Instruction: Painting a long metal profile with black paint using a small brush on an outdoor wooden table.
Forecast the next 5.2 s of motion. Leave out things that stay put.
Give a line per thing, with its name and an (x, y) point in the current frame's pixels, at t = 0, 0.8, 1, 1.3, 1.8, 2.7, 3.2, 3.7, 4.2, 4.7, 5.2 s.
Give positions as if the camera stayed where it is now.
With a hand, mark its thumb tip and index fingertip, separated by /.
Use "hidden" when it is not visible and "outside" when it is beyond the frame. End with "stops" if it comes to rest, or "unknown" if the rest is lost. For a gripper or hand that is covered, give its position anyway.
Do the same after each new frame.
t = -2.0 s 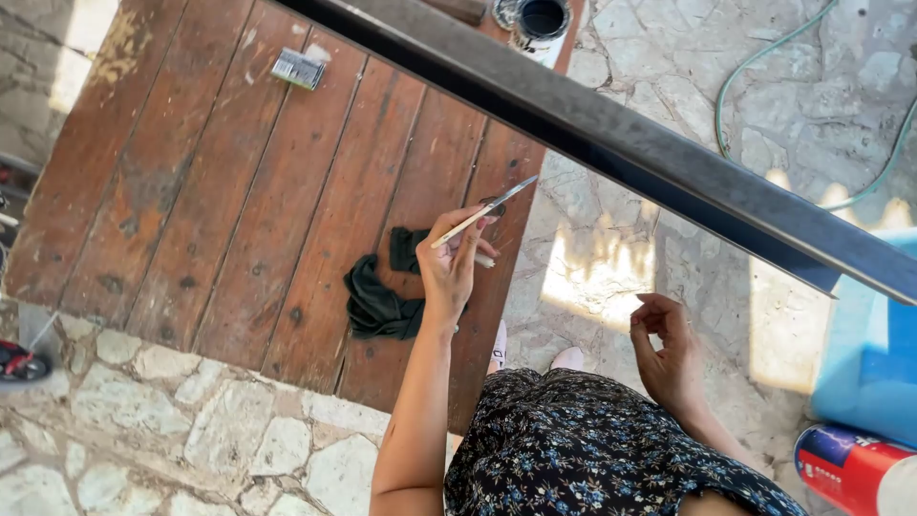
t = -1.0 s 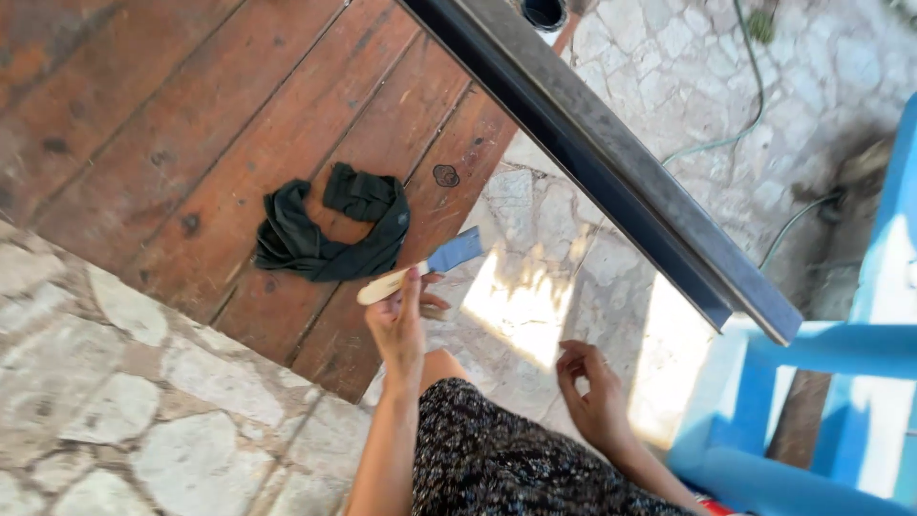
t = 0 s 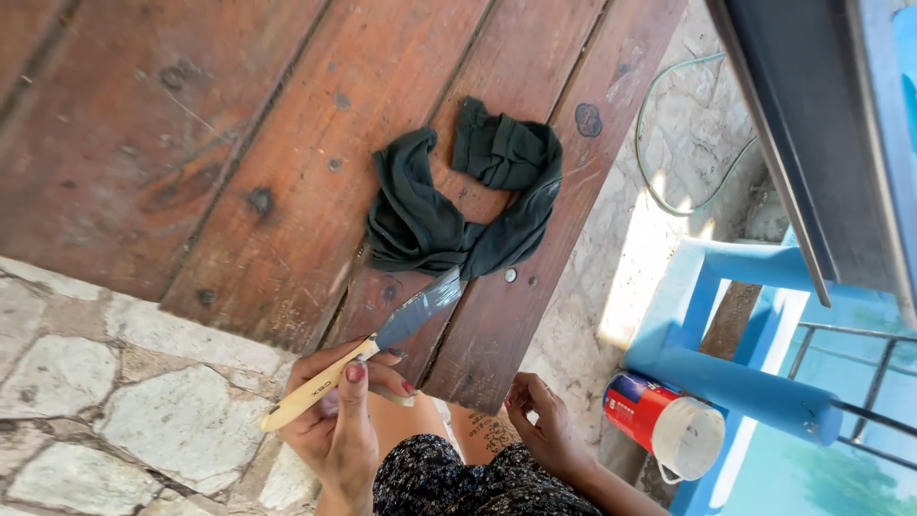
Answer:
small wooden-handled paintbrush: (367, 348) (678, 333) (779, 293) (854, 267) outside outside outside outside outside (846, 170) (791, 108)
left hand: (352, 365)/(360, 348) (682, 349)/(660, 328) (798, 306)/(763, 288) (849, 280)/(866, 261) outside (507, 199)/(485, 157) (514, 191)/(493, 154) (527, 188)/(505, 154) (538, 189)/(516, 161) (532, 182)/(510, 162) (530, 180)/(508, 156)
right hand: (509, 403)/(507, 388) (663, 360)/(658, 342) (763, 336)/(761, 317) (896, 364)/outside outside outside outside outside outside (880, 189)/(858, 180) (798, 136)/(802, 124)

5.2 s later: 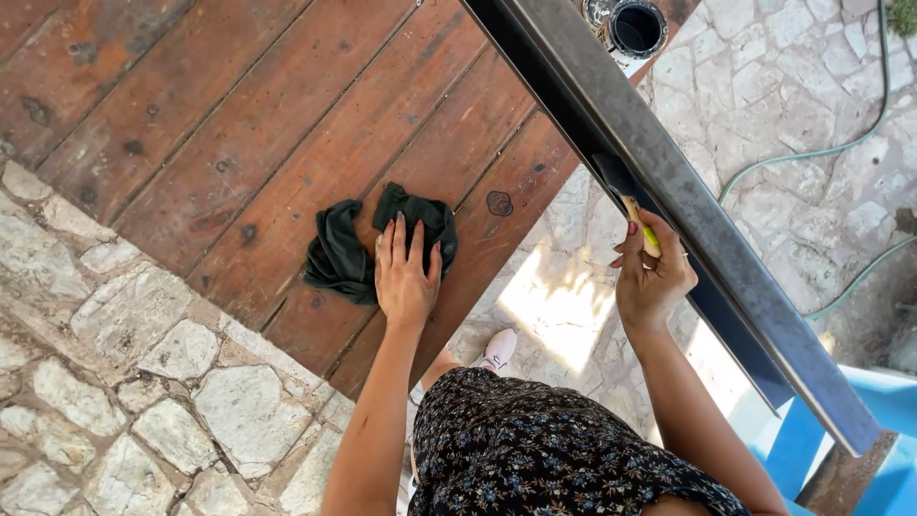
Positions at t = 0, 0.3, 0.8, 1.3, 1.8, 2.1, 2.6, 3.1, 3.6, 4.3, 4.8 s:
small wooden-handled paintbrush: (629, 204) (626, 197) (626, 192) (646, 204) (662, 223) (644, 208) (709, 285) (656, 219) (719, 302) (655, 232) (654, 225)
right hand: (638, 227)/(643, 218) (638, 213)/(642, 207) (637, 201)/(641, 208) (660, 215)/(660, 220) (675, 231)/(679, 231) (653, 218)/(658, 217) (722, 288)/(726, 294) (664, 230)/(668, 227) (725, 314)/(734, 305) (675, 259)/(664, 247) (682, 227)/(655, 230)

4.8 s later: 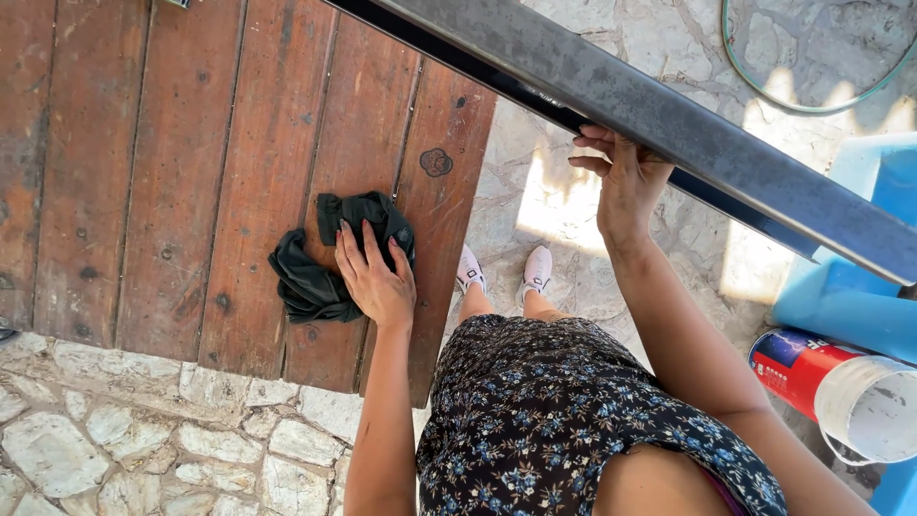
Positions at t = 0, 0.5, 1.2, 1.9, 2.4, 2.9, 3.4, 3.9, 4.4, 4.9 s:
small wooden-handled paintbrush: (590, 128) (604, 136) (703, 186) (853, 272) outside outside outside outside outside outside
right hand: (621, 117)/(595, 131) (631, 133)/(605, 159) (729, 183)/(696, 206) (870, 263)/(854, 256) outside outside outside outside outside outside

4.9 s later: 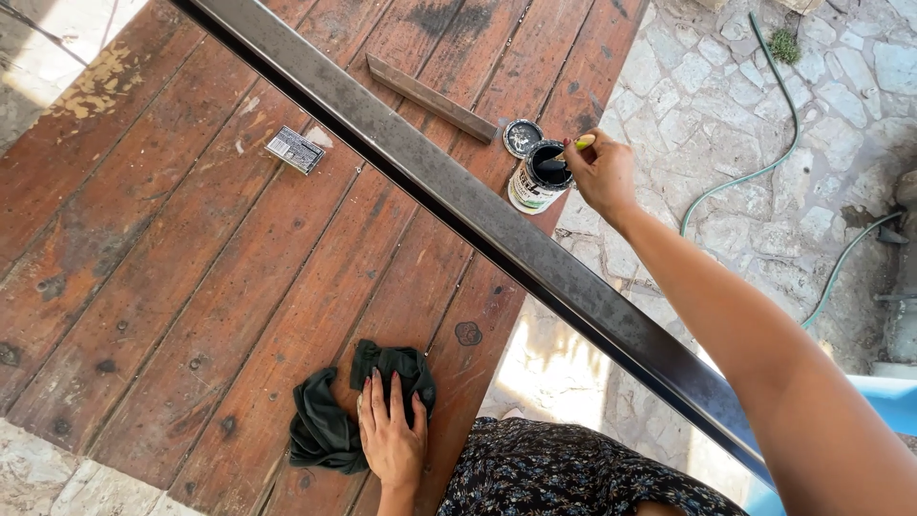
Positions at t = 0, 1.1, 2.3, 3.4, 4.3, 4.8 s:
small wooden-handled paintbrush: (566, 153) (577, 155) (811, 436) (551, 319) (563, 313) (572, 314)
right hand: (567, 142)/(574, 163) (579, 148)/(579, 159) (881, 452)/(857, 448) (553, 339)/(557, 334) (577, 325)/(579, 316) (592, 333)/(595, 324)

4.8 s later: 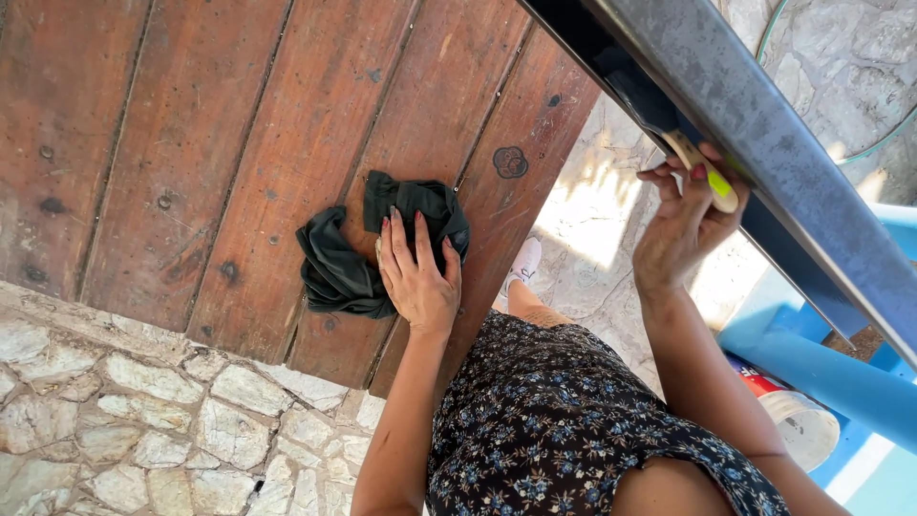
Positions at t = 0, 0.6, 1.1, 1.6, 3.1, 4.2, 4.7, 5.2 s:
small wooden-handled paintbrush: (676, 140) (670, 112) (674, 119) (691, 131) (724, 185) (747, 208) (742, 200) (777, 244)
right hand: (703, 170)/(710, 156) (694, 132)/(669, 136) (700, 137)/(679, 143) (719, 148)/(704, 144) (757, 190)/(743, 191) (780, 214)/(766, 210) (779, 209)/(761, 204) (807, 247)/(794, 250)

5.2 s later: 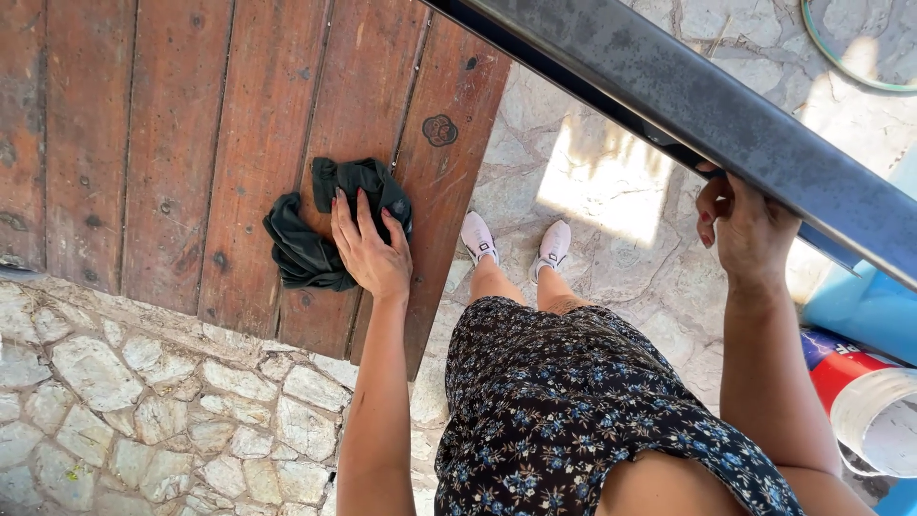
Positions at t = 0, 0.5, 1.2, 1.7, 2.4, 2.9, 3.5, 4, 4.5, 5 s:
small wooden-handled paintbrush: (702, 165) (678, 148) (786, 225) (883, 285) outside outside outside outside outside outside
left hand: (378, 211)/(360, 191) (379, 211)/(362, 190) (380, 212)/(363, 193) (380, 215)/(365, 193) (381, 212)/(364, 191) (380, 215)/(359, 195) (372, 211)/(350, 192) (370, 209)/(348, 190) stops
right hand: (734, 161)/(721, 168) (716, 154)/(700, 152) (809, 215)/(789, 214) outside/(897, 268) outside outside outside outside outside outside

